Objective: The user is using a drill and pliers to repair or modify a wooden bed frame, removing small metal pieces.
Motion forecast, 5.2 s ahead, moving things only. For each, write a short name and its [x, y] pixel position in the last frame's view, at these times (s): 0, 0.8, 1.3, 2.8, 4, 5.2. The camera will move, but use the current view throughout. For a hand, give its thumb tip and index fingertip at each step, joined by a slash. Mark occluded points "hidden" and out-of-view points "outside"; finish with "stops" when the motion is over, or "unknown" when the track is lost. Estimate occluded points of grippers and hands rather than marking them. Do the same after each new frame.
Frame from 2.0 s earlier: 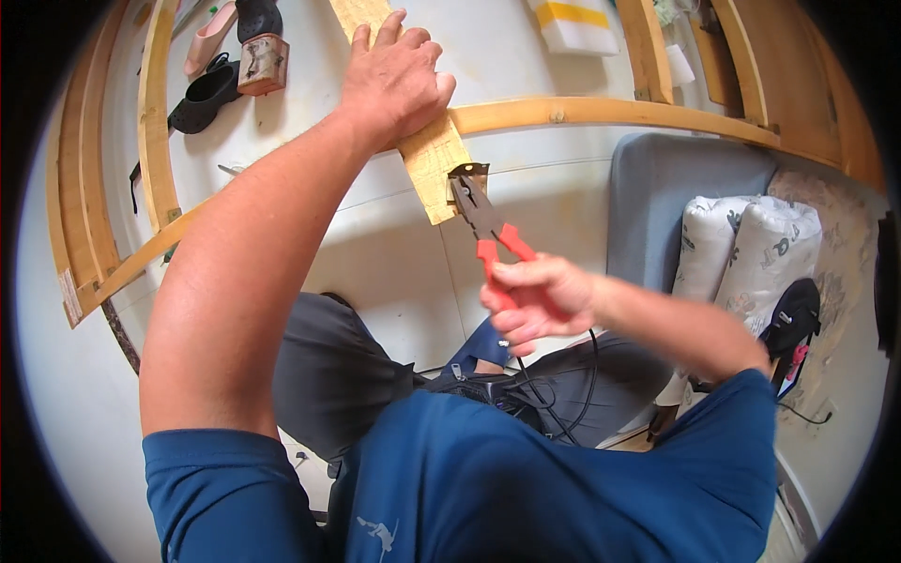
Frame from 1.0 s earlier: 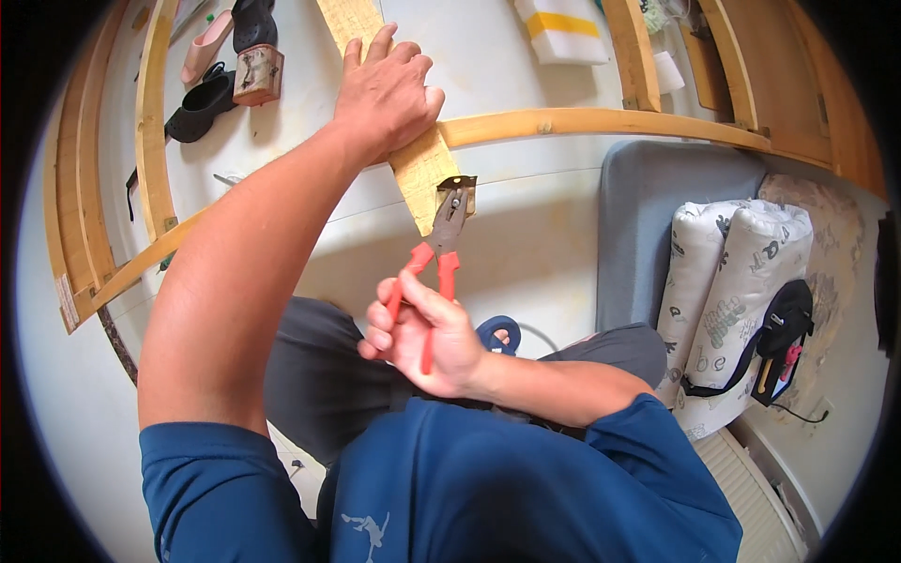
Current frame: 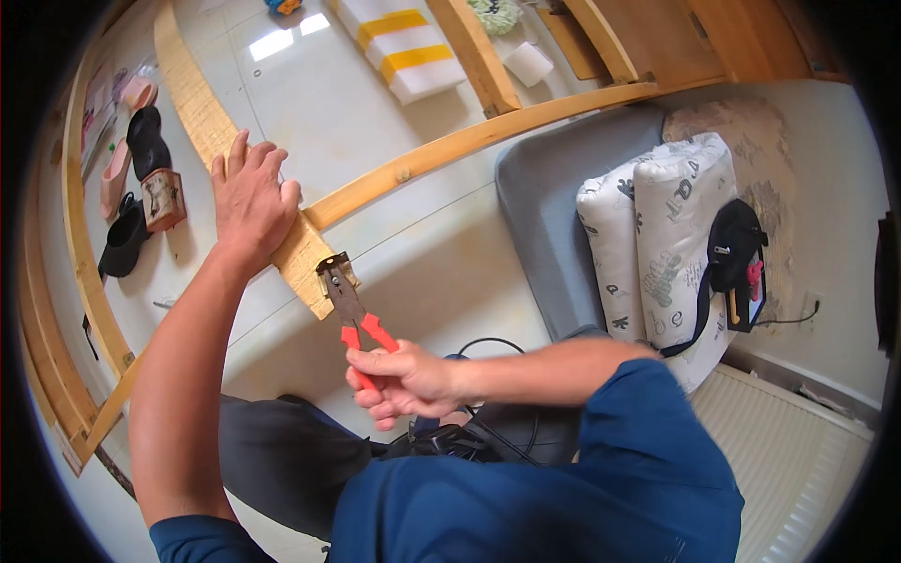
red-handled pliers: [356, 322] [357, 323] [326, 324] [347, 328] [358, 325] [348, 329]
right hand: [352, 349]/[365, 382] [354, 342]/[366, 385] [310, 350]/[298, 374] [342, 348]/[339, 381] [356, 344]/[371, 379] [353, 346]/[340, 382]

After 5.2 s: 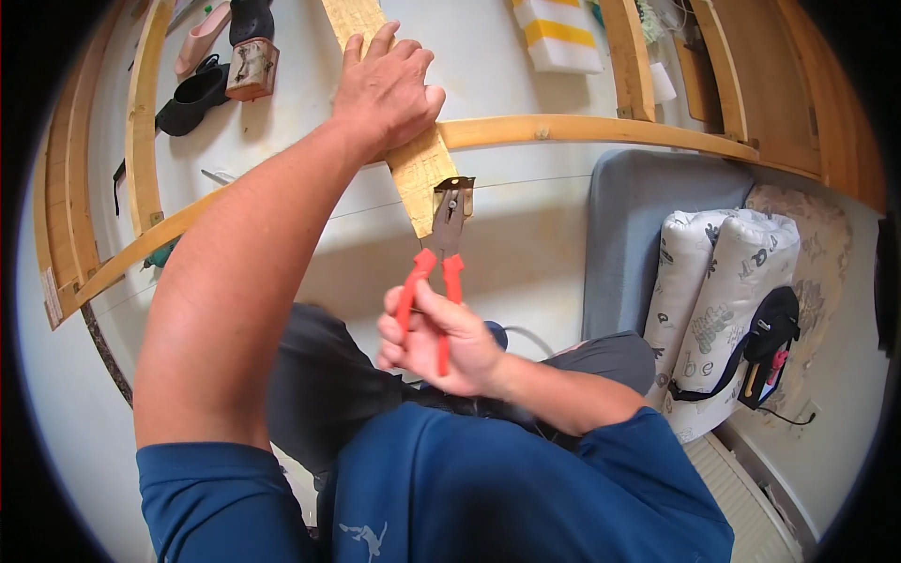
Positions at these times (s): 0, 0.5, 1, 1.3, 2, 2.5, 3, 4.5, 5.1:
red-handled pliers: [439, 258] [489, 245] [463, 256] [489, 244] [498, 235] [447, 257] [472, 252] [472, 279] [557, 231]
right hand: [437, 277]/[410, 310] [496, 261]/[501, 312] [456, 274]/[450, 321] [494, 258]/[504, 308] [498, 251]/[515, 299] [437, 267]/[415, 311] [468, 266]/[456, 313] [485, 374]/[428, 330] [560, 283]/[577, 284]

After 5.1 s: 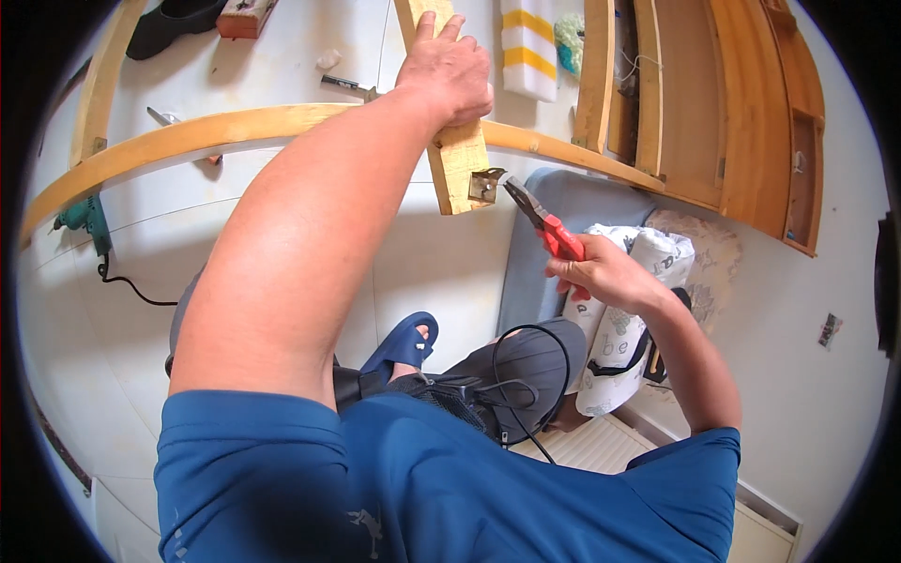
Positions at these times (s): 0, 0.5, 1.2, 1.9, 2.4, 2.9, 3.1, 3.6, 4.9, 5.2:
red-handled pliers: [548, 227] [554, 195] [556, 191] [565, 191] [558, 213] [490, 242] [479, 234] [459, 224] [495, 232] [471, 228]
left hand: [465, 83]/[464, 68] [483, 88]/[476, 75] [493, 74]/[490, 51] [498, 74]/[496, 50] [489, 85]/[487, 68] [473, 79]/[466, 56] [465, 78]/[460, 52] [456, 76]/[451, 51] stops
right hand: [551, 266]/[556, 269] [597, 226]/[604, 223] [601, 219]/[617, 222] [604, 208]/[615, 198] [580, 242]/[597, 227] [488, 286]/[458, 260] [479, 262]/[438, 248] [452, 231]/[418, 217] [493, 250]/[489, 277] [465, 253]/[448, 270]

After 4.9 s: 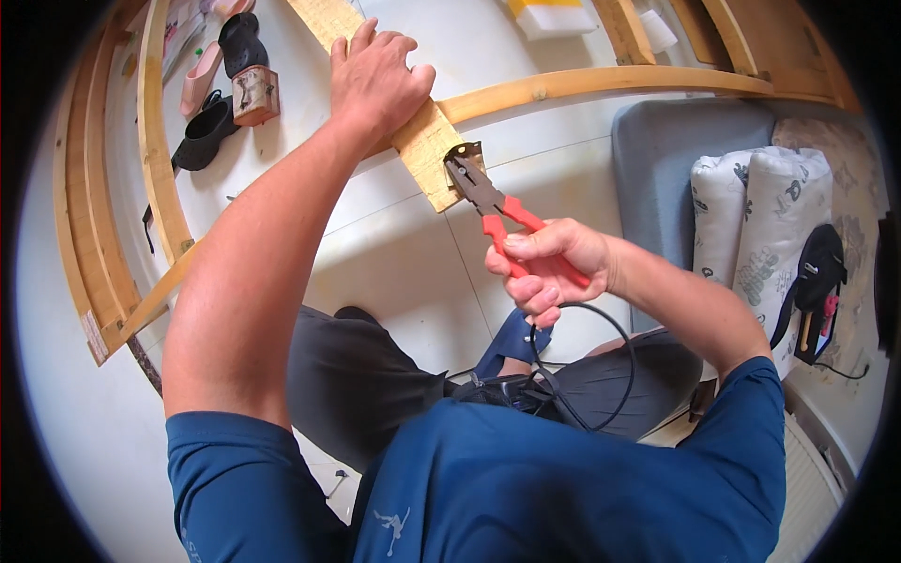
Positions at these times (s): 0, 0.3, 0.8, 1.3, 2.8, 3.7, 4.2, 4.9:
red-handled pliers: [500, 214] [477, 216] [469, 218] [499, 215] [482, 197] [475, 212] [444, 218] [472, 213]
left hand: [415, 66]/[405, 42] [416, 62]/[403, 45] [427, 61]/[413, 44] [433, 63]/[418, 46] [551, 407]/[575, 338] [651, 431]/[649, 423] [612, 441]/[616, 429] [419, 63]/[404, 38]
right hand: [505, 236]/[504, 269] [476, 246]/[464, 268] [458, 238]/[436, 266] [490, 233]/[493, 275] [470, 212]/[478, 243] [462, 219]/[461, 256] [439, 221]/[414, 258] [470, 223]/[463, 264]

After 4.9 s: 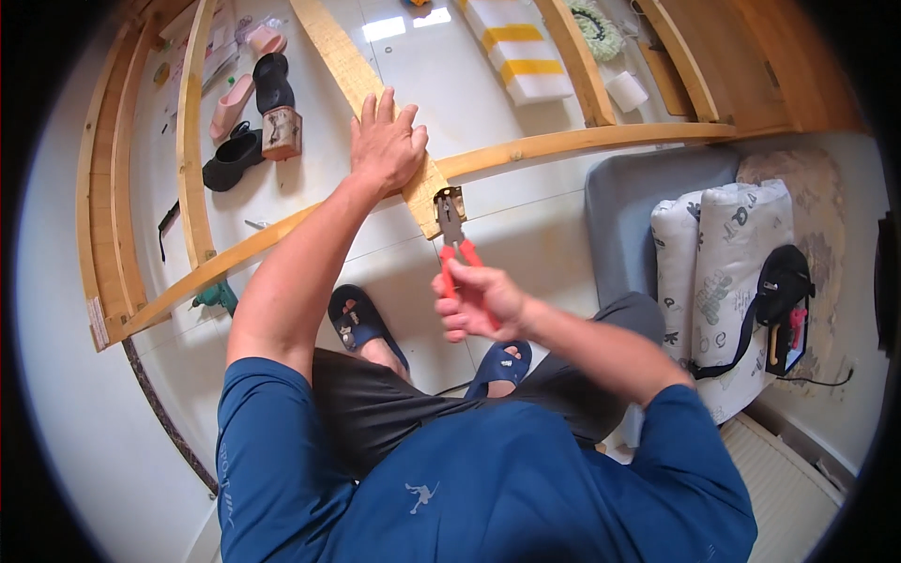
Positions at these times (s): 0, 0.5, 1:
red-handled pliers: [456, 248] [428, 243] [472, 244]
right hand: [454, 256]/[447, 287] [412, 248]/[392, 265] [473, 254]/[470, 287]

